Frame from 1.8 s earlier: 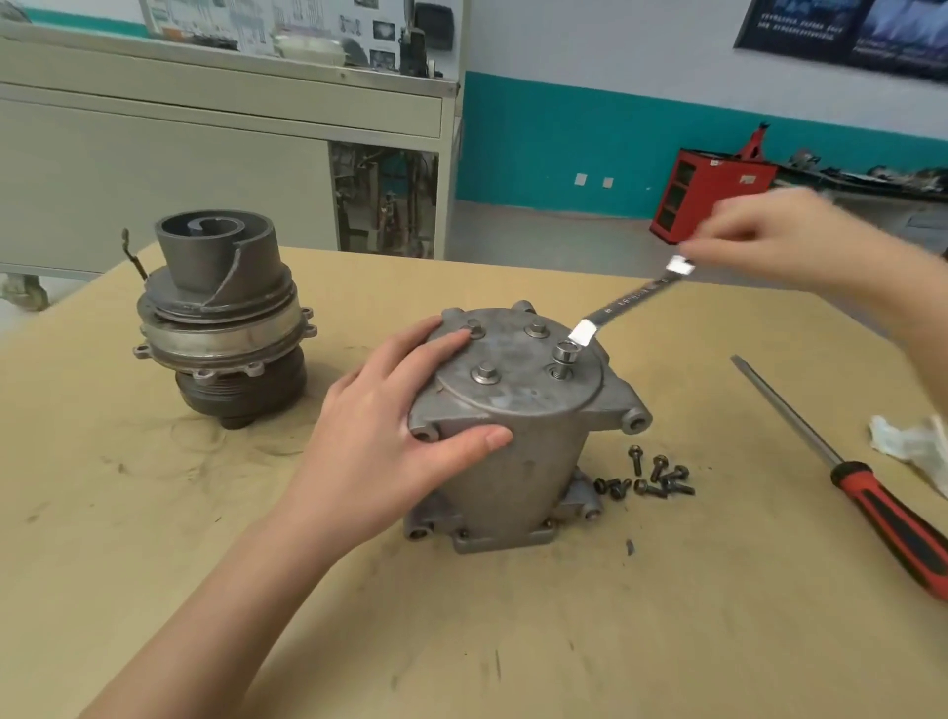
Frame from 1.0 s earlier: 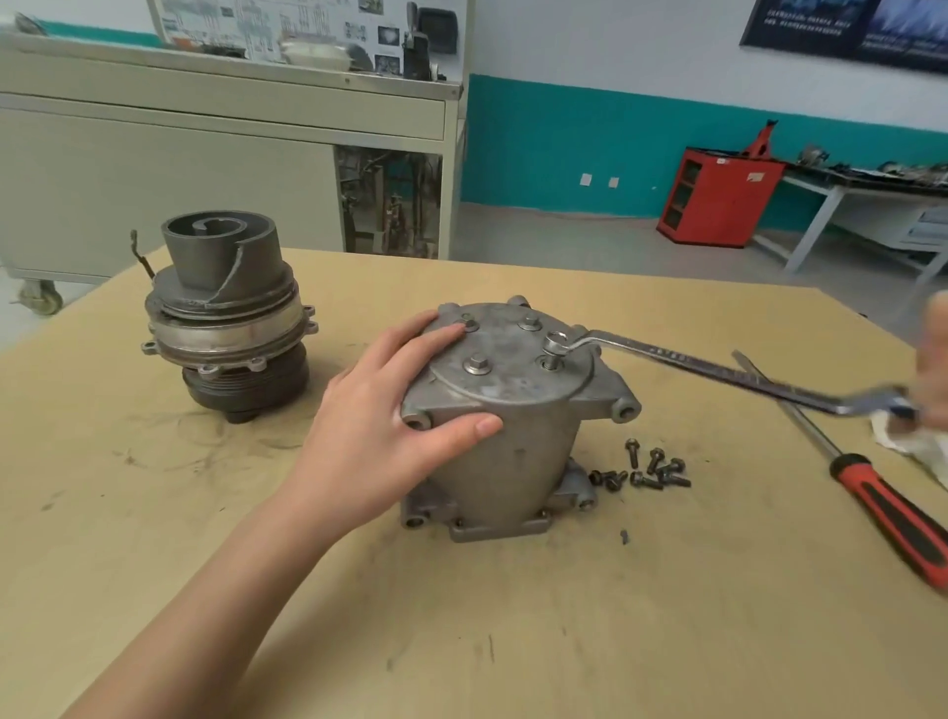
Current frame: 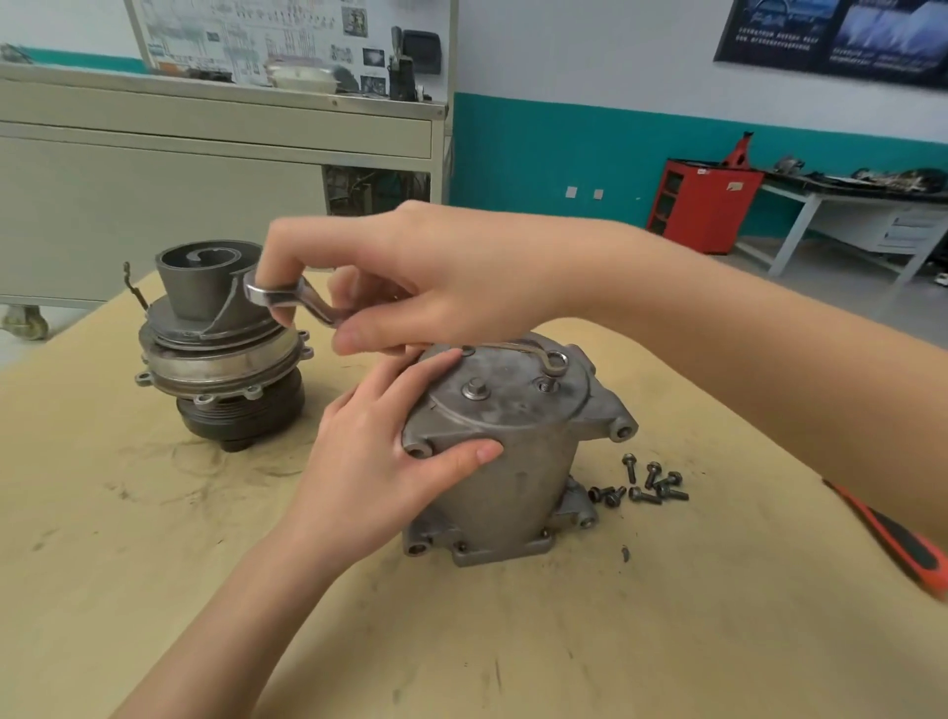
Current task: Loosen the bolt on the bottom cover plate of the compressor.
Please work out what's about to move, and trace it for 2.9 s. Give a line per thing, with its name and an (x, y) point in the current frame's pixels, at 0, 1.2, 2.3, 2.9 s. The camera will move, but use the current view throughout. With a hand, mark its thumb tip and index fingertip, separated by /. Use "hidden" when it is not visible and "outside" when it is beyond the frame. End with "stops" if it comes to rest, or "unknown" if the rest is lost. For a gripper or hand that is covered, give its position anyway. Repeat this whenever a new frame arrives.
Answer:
silver offset ring wrench: (403, 329) (496, 275) (456, 295) (481, 287)
right hand: (344, 319)/(297, 300) (436, 212)/(429, 205) (385, 269)/(372, 262) (413, 240)/(403, 227)

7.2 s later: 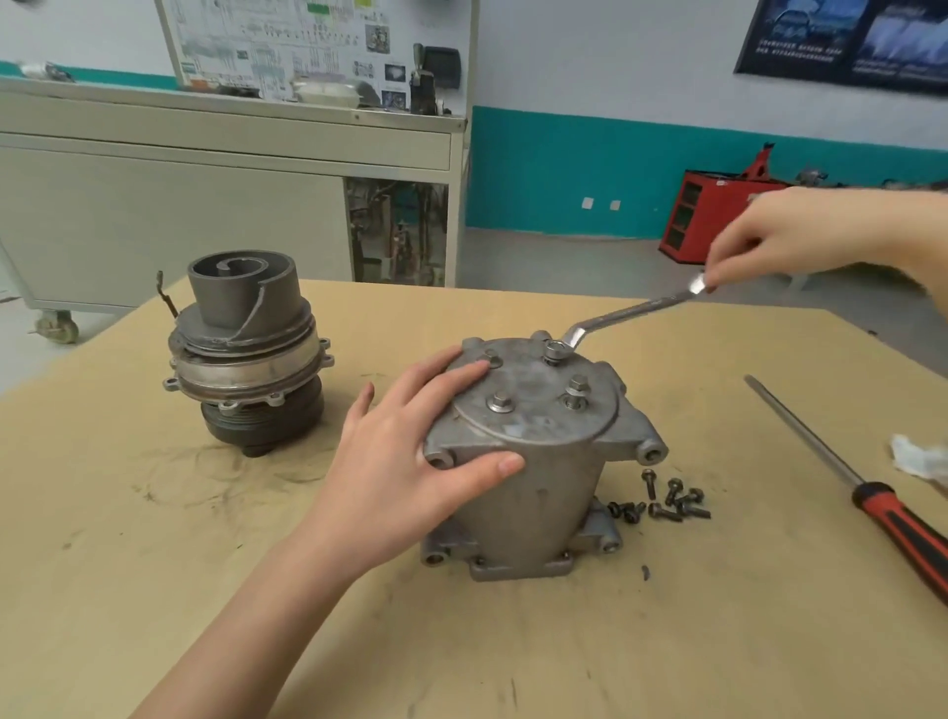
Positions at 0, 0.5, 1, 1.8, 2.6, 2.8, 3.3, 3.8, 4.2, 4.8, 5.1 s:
silver offset ring wrench: (634, 311) (639, 313) (645, 315) (671, 373) (422, 338) (698, 371) (470, 285) (684, 333) (472, 292) (650, 297) (462, 284)
left hand: (533, 457)/(504, 352) (527, 452)/(515, 369) (528, 459)/(500, 351) (528, 451)/(500, 351) (525, 446)/(508, 386) (529, 459)/(507, 357) stops

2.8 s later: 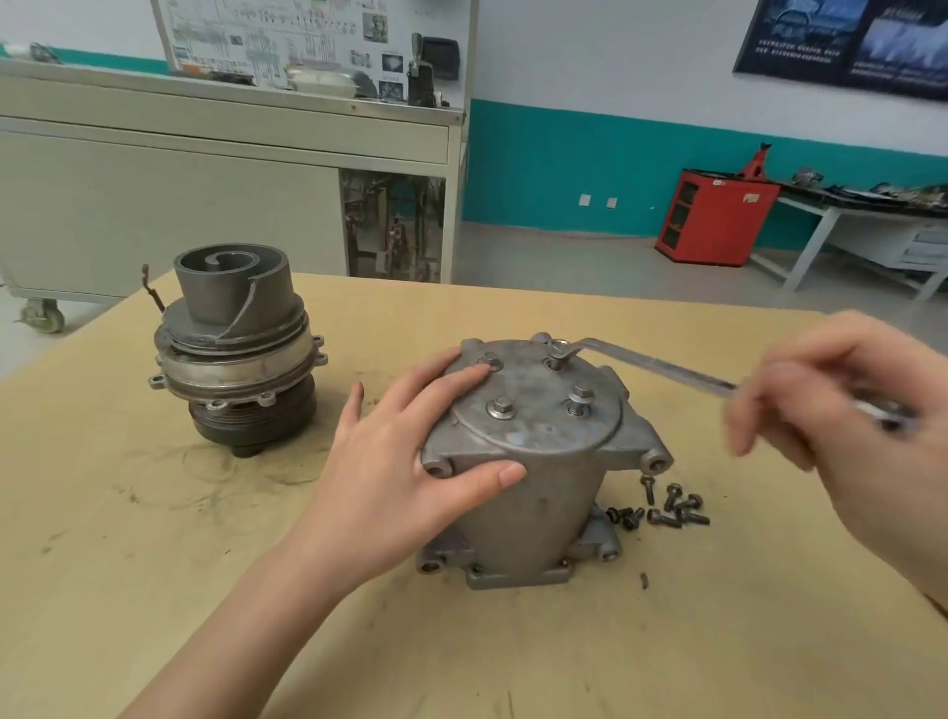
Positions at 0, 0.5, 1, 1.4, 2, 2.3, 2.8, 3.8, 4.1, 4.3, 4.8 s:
silver offset ring wrench: (711, 384) (469, 285) (692, 340) (471, 292) (654, 300) (462, 283) (693, 310) (587, 296) (465, 281) (448, 289) (530, 280)
right hand: (748, 362)/(745, 394) (374, 236)/(380, 250) (775, 284)/(763, 299) (367, 244)/(375, 247) (675, 246)/(679, 243) (350, 248)/(372, 262) (731, 256)/(731, 245) (594, 228)/(591, 244) (354, 225)/(377, 280) (328, 248)/(370, 300) (498, 335)/(506, 313)

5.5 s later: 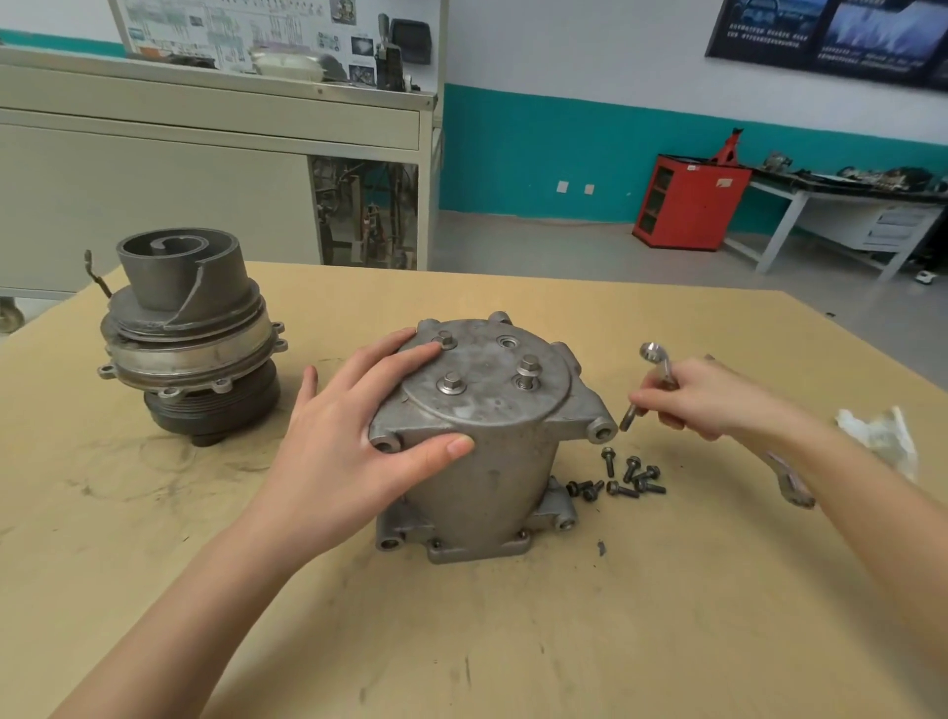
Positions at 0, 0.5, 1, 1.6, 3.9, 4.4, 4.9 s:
silver offset ring wrench: (718, 422) (707, 406) (546, 340) (697, 427) hidden hidden (565, 466)
steel hex bolt: (527, 372) (527, 372) (524, 365) (636, 433) hidden hidden hidden
steel hex bolt: (630, 415) (611, 438) stops
left hand: (473, 436)/(452, 336) (474, 438)/(452, 334) (474, 438)/(459, 336) (474, 432)/(455, 336) (473, 434)/(448, 326) (473, 442)/(480, 337) (498, 439)/(488, 361)
right hand: (626, 396)/(642, 419) (616, 365)/(626, 389) (496, 369)/(509, 364) (635, 410)/(644, 424) unknown

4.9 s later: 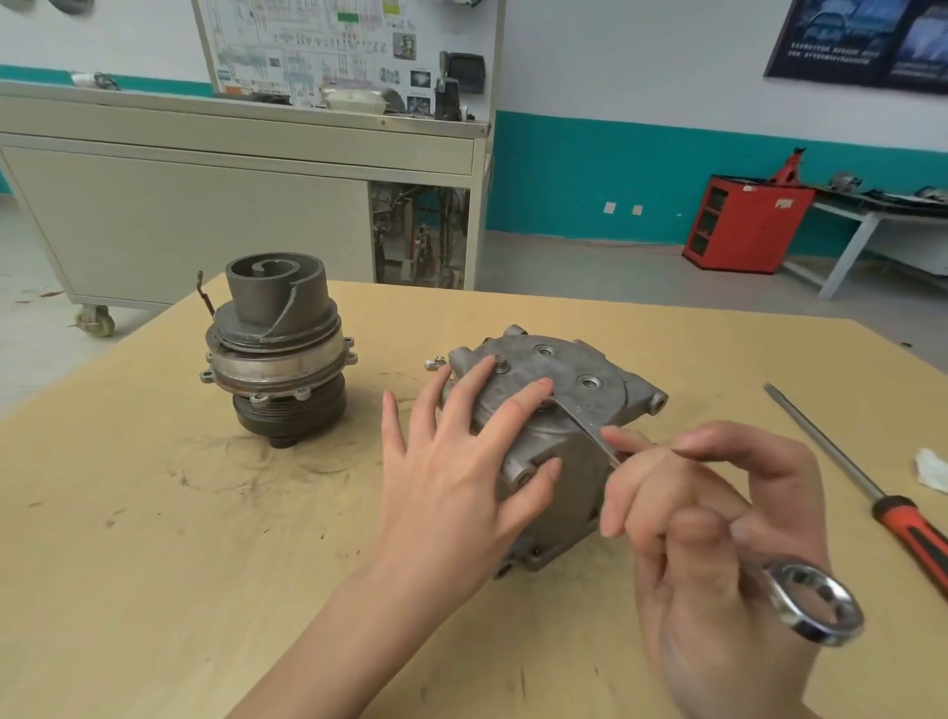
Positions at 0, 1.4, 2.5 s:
silver offset ring wrench: (644, 482) (662, 423) (668, 401)
grey compressor housing: (548, 448) (533, 444) (530, 440)
left hand: (560, 457)/(548, 382) (521, 467)/(453, 364) (518, 460)/(455, 365)
right hand: (690, 506)/(682, 445) (767, 382)/(756, 461) (744, 328)/(770, 370)

